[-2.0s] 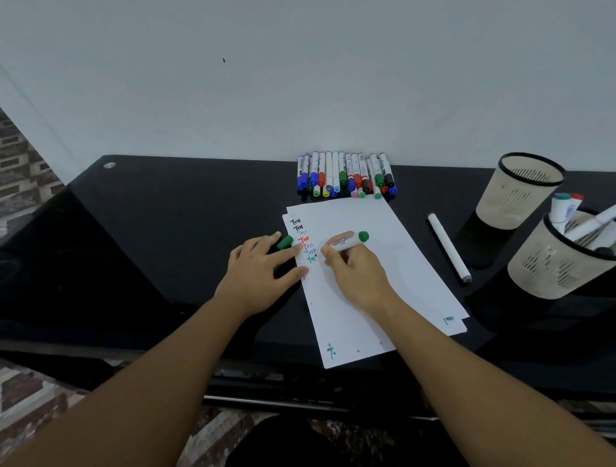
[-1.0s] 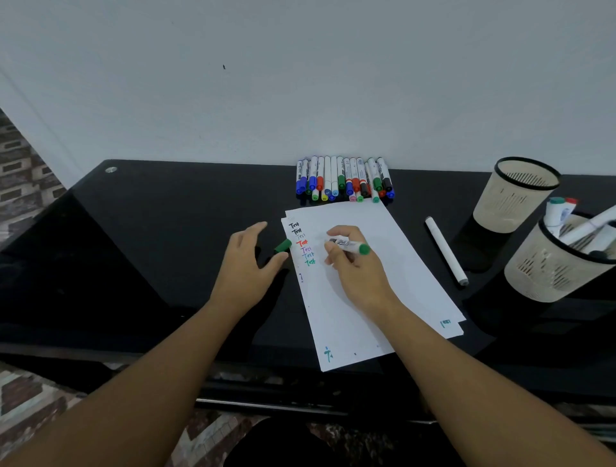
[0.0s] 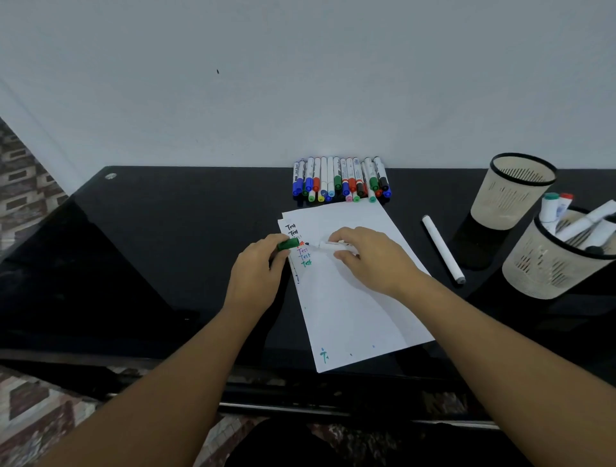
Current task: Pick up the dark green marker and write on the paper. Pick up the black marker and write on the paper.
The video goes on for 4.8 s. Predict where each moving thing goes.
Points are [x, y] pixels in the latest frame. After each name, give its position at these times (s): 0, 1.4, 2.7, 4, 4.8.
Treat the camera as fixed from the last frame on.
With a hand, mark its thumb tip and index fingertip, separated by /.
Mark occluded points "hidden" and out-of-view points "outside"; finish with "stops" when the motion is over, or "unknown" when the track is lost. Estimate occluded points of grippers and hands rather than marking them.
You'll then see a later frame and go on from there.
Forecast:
dark green marker: [332, 246] [339, 248] [561, 177] [551, 223] [551, 223]
dark green marker cap: [288, 244] [326, 239] [528, 205] hidden hidden
left hand: [284, 250]/[287, 239] [314, 270]/[300, 247] [342, 302]/[332, 260] [323, 264]/[307, 238] [313, 264]/[303, 241]
right hand: [338, 249]/[331, 239] [338, 248]/[316, 221] [557, 178]/[557, 187] [424, 217]/[423, 213] [380, 189]/[380, 187]

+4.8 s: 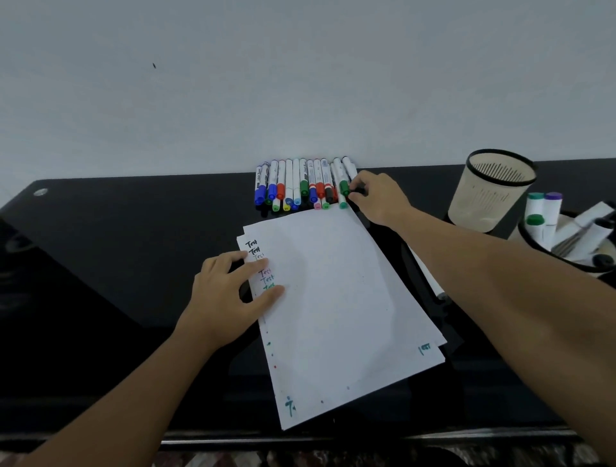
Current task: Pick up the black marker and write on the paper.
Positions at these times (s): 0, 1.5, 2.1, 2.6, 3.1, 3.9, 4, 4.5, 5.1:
black marker: [351, 171] [291, 279] [306, 258] [294, 280] [304, 279] [296, 280] [298, 279] [304, 277] [304, 278]
black marker cap: [357, 188] [279, 279] [260, 275] [245, 281] [240, 281] stops
left hand: [274, 288]/[265, 259] [272, 289]/[269, 264] [247, 283]/[247, 269] [256, 306]/[265, 273] [259, 308]/[262, 275] stops
right hand: [350, 192]/[350, 190] [279, 278]/[282, 269] [318, 268]/[296, 258] [298, 273]/[288, 264] [280, 281]/[279, 282] [276, 286]/[275, 294] [280, 284]/[276, 288] [283, 281]/[279, 284] [286, 280]/[280, 283]

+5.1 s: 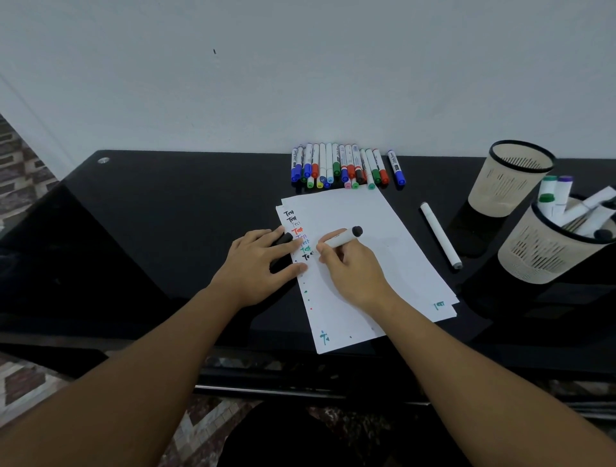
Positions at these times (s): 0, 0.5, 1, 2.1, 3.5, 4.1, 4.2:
black marker: [340, 239] [340, 237] [338, 239] [334, 225] [340, 244] [361, 241] [363, 233]
black marker cap: [283, 239] [283, 238] [283, 238] [286, 236] [325, 234] [358, 212] [382, 205]
left hand: [301, 263]/[299, 238] [300, 263]/[299, 238] [301, 262]/[299, 237] [283, 241]/[287, 230] [317, 266]/[301, 232] [317, 269]/[304, 229] [325, 271]/[316, 227]
right hand: [323, 241]/[318, 244] [323, 240]/[320, 244] [322, 241]/[319, 246] [328, 230]/[336, 214] [338, 240]/[316, 217] [364, 237]/[341, 232] [371, 238]/[354, 220]

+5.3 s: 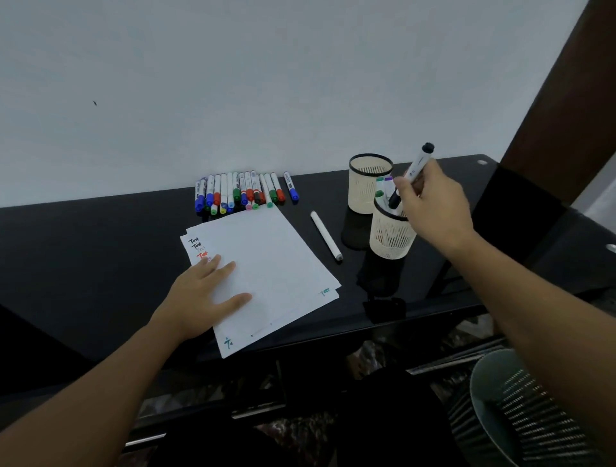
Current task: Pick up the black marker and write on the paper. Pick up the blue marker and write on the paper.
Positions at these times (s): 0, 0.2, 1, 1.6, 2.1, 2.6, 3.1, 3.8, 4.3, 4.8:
black marker: [412, 173] [411, 177] [405, 205] stops
blue marker: [291, 186] [291, 186] [291, 186] [292, 186] [293, 184] [241, 225] [229, 264] [238, 259] [248, 239] [247, 256]
blue marker cap: [294, 195] [294, 195] [294, 195] [295, 199] [292, 186] [235, 223] [217, 265] [197, 271] [199, 273] [201, 275]
left hand: [246, 294]/[232, 262] [247, 293]/[234, 261] [232, 269]/[218, 245] [225, 269]/[217, 248] [225, 269]/[216, 248] [206, 260]/[195, 238] [204, 278]/[197, 253] [193, 278]/[187, 268] [207, 278]/[208, 256] [203, 277]/[202, 253]
right hand: [399, 176]/[410, 182] [396, 188]/[408, 193] [303, 201]/[305, 203] [291, 202]/[289, 196] [289, 189]/[290, 181] [232, 229]/[227, 214] [215, 265]/[229, 264] [229, 245]/[213, 254] [229, 243]/[225, 246] [223, 262]/[227, 270]

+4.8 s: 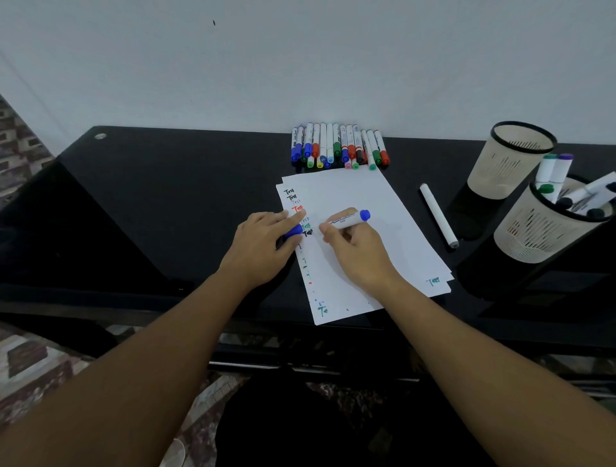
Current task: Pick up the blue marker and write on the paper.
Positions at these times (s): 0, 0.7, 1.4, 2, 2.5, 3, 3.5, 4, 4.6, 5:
blue marker: [346, 221] [338, 225] [343, 223] [344, 224] [342, 224] [348, 223] [348, 213] [333, 218] [321, 225] [320, 228]
left hand: [297, 234]/[298, 208] [294, 234]/[292, 214] [295, 234]/[293, 215] [294, 234]/[292, 215] [295, 234]/[293, 214] [296, 238]/[288, 215] [288, 230]/[287, 222] [287, 228]/[286, 218] [289, 233]/[292, 219] [302, 239]/[294, 209]
right hand: [325, 223]/[325, 233] [317, 230]/[318, 239] [322, 228]/[323, 240] [324, 227]/[325, 238] [325, 226]/[326, 235] [328, 224]/[329, 232] [343, 228]/[334, 193] [334, 226]/[332, 207] [326, 223]/[314, 214] [318, 225]/[315, 217]

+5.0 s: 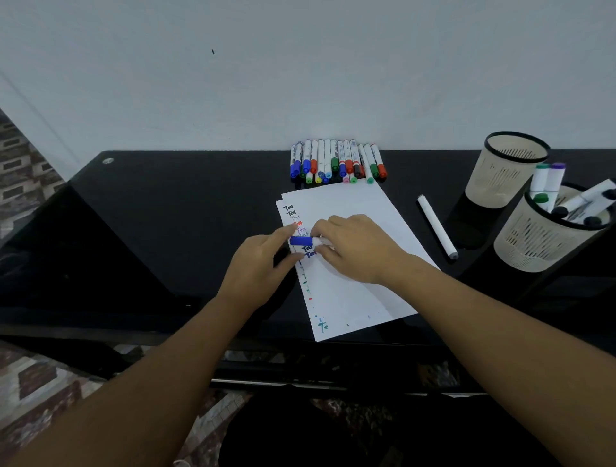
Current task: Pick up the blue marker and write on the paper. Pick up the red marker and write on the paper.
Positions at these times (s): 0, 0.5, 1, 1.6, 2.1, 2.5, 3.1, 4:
blue marker: [319, 243] [337, 231] [361, 239] [421, 197] [585, 148] [575, 175] [552, 184] [548, 200]
blue marker cap: [301, 241] [324, 224] [355, 207] [403, 223] [564, 183] hidden hidden hidden
left hand: [300, 254]/[292, 225] [312, 264]/[294, 229] [317, 268]/[304, 223] [333, 276]/[317, 236] [334, 277]/[317, 237] [337, 278]/[319, 237] [337, 277]/[319, 237] [314, 248]/[300, 222]
right hand: [315, 240]/[313, 232] [331, 231]/[313, 205] [361, 232]/[336, 221] [413, 202]/[419, 204] [584, 156]/[604, 170] [579, 180]/[594, 193] [562, 184]/[570, 196] [401, 191]/[397, 186]

